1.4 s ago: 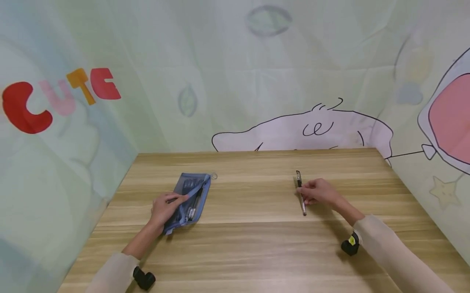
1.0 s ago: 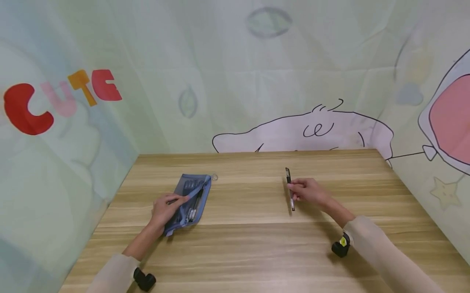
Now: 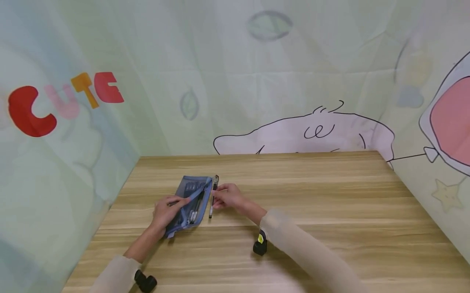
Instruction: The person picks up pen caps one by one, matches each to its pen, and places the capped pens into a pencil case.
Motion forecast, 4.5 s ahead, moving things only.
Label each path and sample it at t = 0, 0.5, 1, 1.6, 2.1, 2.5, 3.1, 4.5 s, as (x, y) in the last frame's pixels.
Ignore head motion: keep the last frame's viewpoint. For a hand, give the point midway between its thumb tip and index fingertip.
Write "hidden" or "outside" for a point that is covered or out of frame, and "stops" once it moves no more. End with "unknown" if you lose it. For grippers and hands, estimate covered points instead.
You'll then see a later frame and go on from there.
black-capped gel pen: (214, 196) (205, 198) (203, 201) (201, 203) (201, 203) (199, 204) hidden hidden
right hand: (205, 191) (198, 192) (195, 197) (196, 196) (196, 201) (193, 200) (191, 199) (245, 186)

